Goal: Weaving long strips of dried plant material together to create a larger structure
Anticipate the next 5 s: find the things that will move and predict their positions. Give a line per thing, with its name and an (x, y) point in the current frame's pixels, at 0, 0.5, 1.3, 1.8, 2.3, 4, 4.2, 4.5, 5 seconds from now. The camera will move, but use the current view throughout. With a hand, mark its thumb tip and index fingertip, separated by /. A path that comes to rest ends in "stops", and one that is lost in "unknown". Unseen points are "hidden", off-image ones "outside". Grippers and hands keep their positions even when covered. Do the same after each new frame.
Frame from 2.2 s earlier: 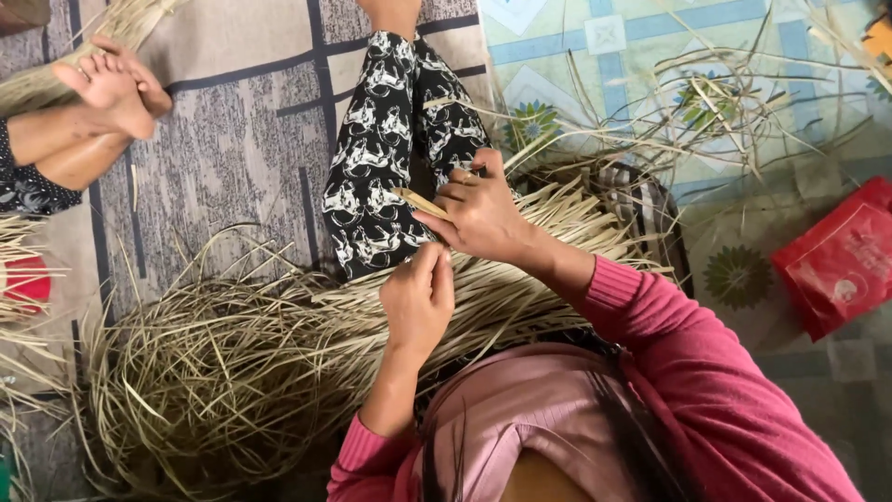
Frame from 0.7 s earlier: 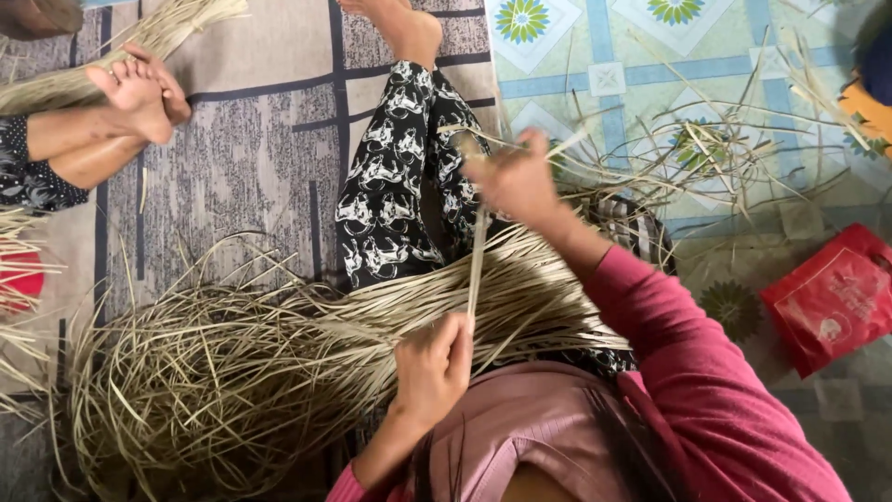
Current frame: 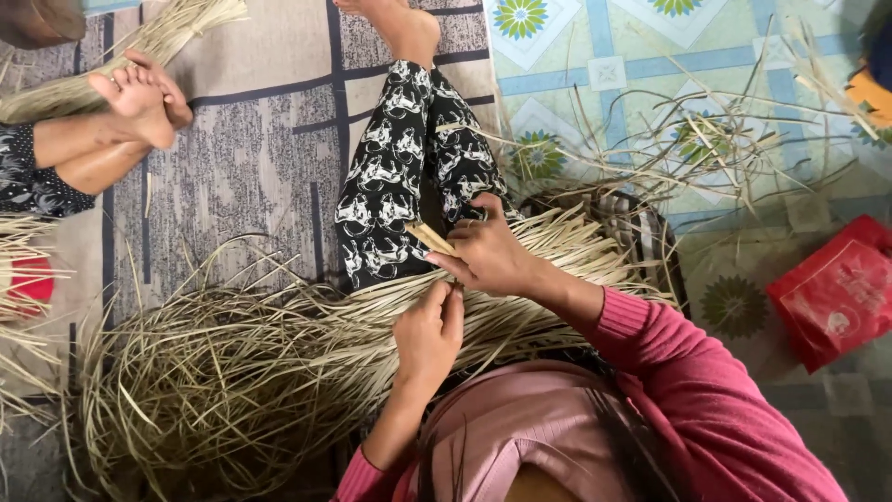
flat bamboo scraper: (433, 240) (439, 248) (531, 104) (554, 131) (491, 203) (424, 213) (475, 169) (561, 96) (427, 235)
long dried leaf strip: (454, 279) (454, 281) (486, 237) (328, 267) (333, 279) (341, 290) (331, 308) (345, 266) (345, 289)
left hand: (456, 292)/(457, 303) (456, 295)/(457, 302) (445, 312)/(445, 317) (421, 282)/(427, 285) (424, 302)/(429, 291) (445, 289)/(443, 277) (440, 289)/(438, 278) (446, 263)/(450, 256) (445, 293)/(445, 281)
right hand: (431, 257)/(456, 263) (439, 270)/(462, 278) (523, 118)/(541, 135) (525, 154)/(539, 139) (514, 201)/(531, 225) (456, 189)/(459, 207) (518, 114)/(549, 154) (564, 121)/(563, 145) (431, 248)/(457, 253)

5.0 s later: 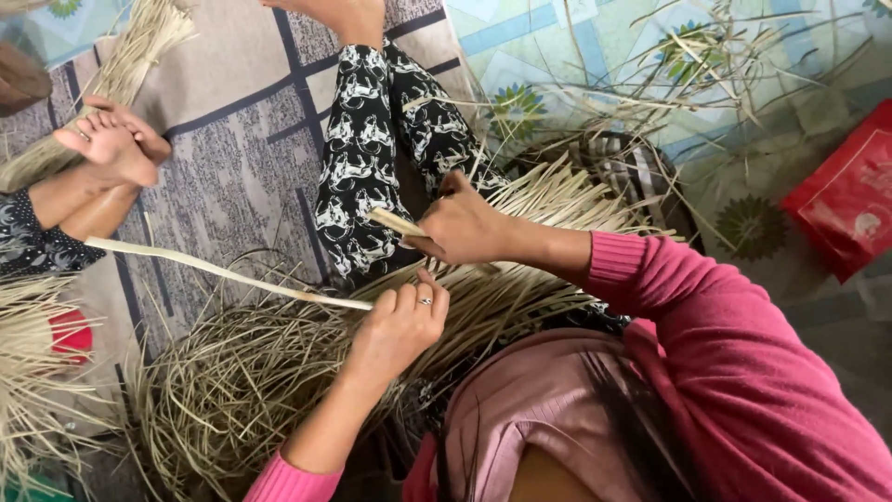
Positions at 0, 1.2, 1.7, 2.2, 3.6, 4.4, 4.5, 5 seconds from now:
flat bamboo scraper: (399, 224) (398, 243) (463, 200) (404, 242) (436, 104) (503, 25) (464, 103) (397, 231)
long dried leaf strip: (321, 298) (423, 277) (400, 274) (409, 266) (419, 222) (462, 247) (436, 242) (434, 267)
left hand: (420, 285)/(420, 273) (427, 279)/(431, 283) (400, 284)/(406, 294) (423, 268)/(424, 271) (418, 250)/(422, 252) (439, 303)/(446, 317) (432, 285)/(439, 295) (432, 276)/(442, 290)
right hand: (404, 238)/(435, 236) (395, 257)/(422, 245) (456, 211)/(489, 219) (401, 263)/(398, 251) (434, 121)/(463, 124) (493, 50)/(514, 58) (457, 112)/(471, 112) (397, 239)/(410, 221)

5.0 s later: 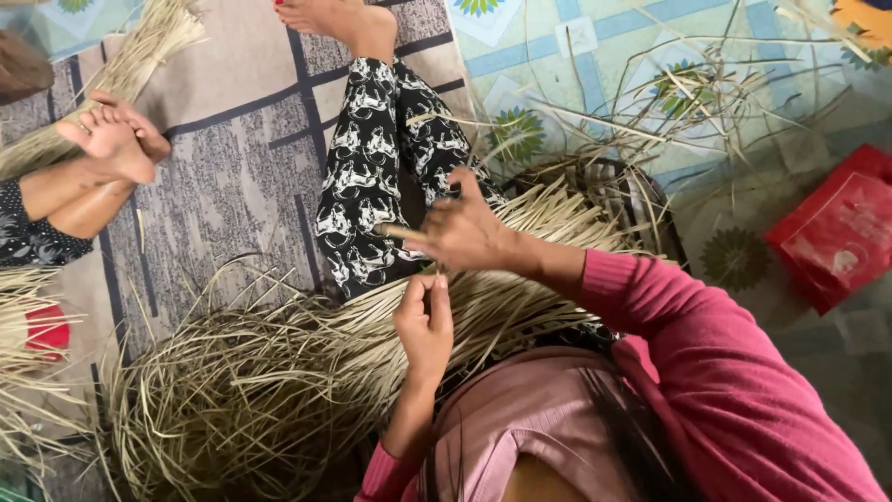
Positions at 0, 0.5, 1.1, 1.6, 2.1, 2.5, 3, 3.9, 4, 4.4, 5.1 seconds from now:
flat bamboo scraper: (404, 233) (461, 125) (415, 275) (485, 89) (424, 300) (408, 247) (516, 79) (449, 166) (461, 165) (399, 266) (464, 157)
long dried leaf strip: (439, 271) (441, 223) (455, 345) (449, 252) (464, 359) (437, 293) (456, 252) (446, 294) (430, 300) (381, 401) (466, 255)
left hand: (437, 279)/(446, 294) (419, 285)/(427, 290) (433, 297)/(431, 303) (423, 330)/(429, 331) (431, 305)/(432, 320) (430, 309)/(436, 319) (436, 326)/(439, 333) (422, 373)/(423, 377) (379, 377)/(382, 379) (433, 301)/(429, 295) (459, 304)/(467, 306)
right hand: (404, 240)/(417, 224) (453, 127)/(444, 110) (409, 284)/(429, 268) (482, 83)/(477, 47) (411, 305)/(425, 291) (395, 260)/(410, 244) (502, 97)/(515, 88) (463, 186)/(447, 171) (457, 176)/(491, 198) (402, 277)/(422, 267) (455, 153)/(448, 125)

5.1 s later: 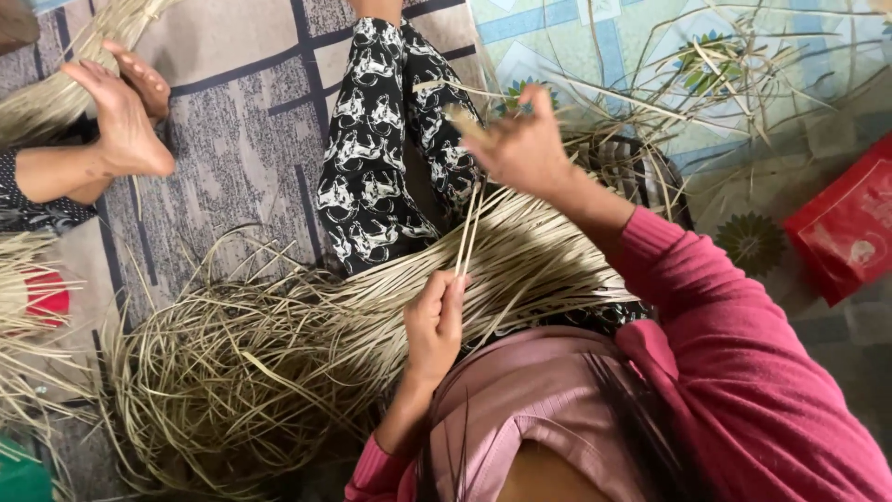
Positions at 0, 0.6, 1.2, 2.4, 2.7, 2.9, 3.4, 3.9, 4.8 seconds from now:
flat bamboo scraper: (468, 128) (518, 76) (409, 236) (458, 195) (427, 244) (427, 215) (617, 16) (474, 283) (614, 37)
long dried leaf strip: (468, 234) (434, 231) (436, 267) (459, 246) (446, 268) (461, 257) (481, 236) (450, 368) (483, 270)
left hand: (460, 286)/(468, 288) (431, 273)/(439, 273) (437, 272)/(448, 259) (451, 272)/(461, 279) (450, 279)/(456, 264) (461, 279)/(472, 280) (443, 313)/(450, 314) (447, 268)/(459, 283) (457, 299)/(471, 316)
right hand: (459, 124)/(451, 93) (506, 85)/(512, 80) (411, 245)/(424, 231) (463, 204)/(457, 177) (430, 260)/(453, 248) (423, 222)/(410, 203) (608, 8)/(611, 41) (444, 287)/(443, 263) (590, 39)/(594, 25)

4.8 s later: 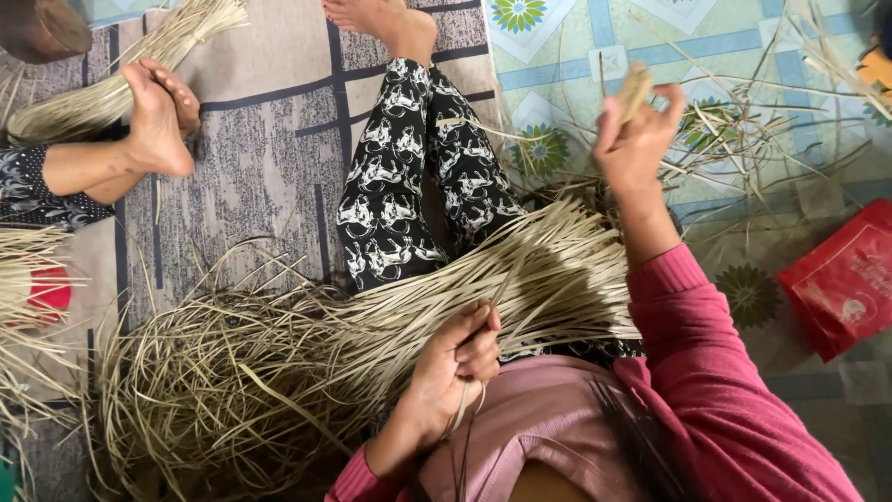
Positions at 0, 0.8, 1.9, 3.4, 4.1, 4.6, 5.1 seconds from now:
flat bamboo scraper: (631, 95) hidden (552, 102) (532, 147) (509, 288) (673, 81) (402, 333)
long dried leaf strip: (505, 283) (417, 355) (501, 267) (516, 259) (486, 379) (404, 289) (234, 244)
left hand: (477, 309)/(490, 325) (368, 271)/(371, 270) (480, 285)/(496, 296) (491, 321)/(497, 324) (478, 289)/(487, 301) (329, 360)/(325, 373) (297, 324)/(308, 324)
right hand: (611, 94)/(614, 84) (597, 179)/(580, 185) (535, 102)/(538, 80) (524, 146)/(518, 111) (478, 270)/(484, 264) (643, 89)/(639, 112) (365, 301)/(347, 352)

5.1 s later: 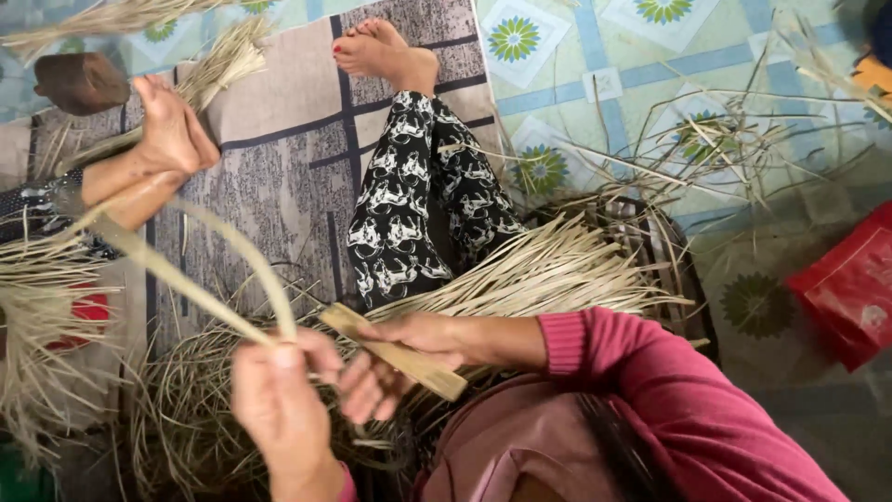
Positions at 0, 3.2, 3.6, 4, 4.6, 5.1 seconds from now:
flat bamboo scraper: (394, 353) (528, 212) (500, 210) (477, 170) (436, 193) (444, 206)
long dried leaf strip: (230, 272) hidden hidden (480, 242) (446, 213) (454, 247)
right hand: (358, 324)/(343, 373) (533, 224)/(539, 235) (490, 195)/(501, 218) (478, 184)/(486, 178) (445, 207)/(464, 201) (437, 220)/(455, 221)

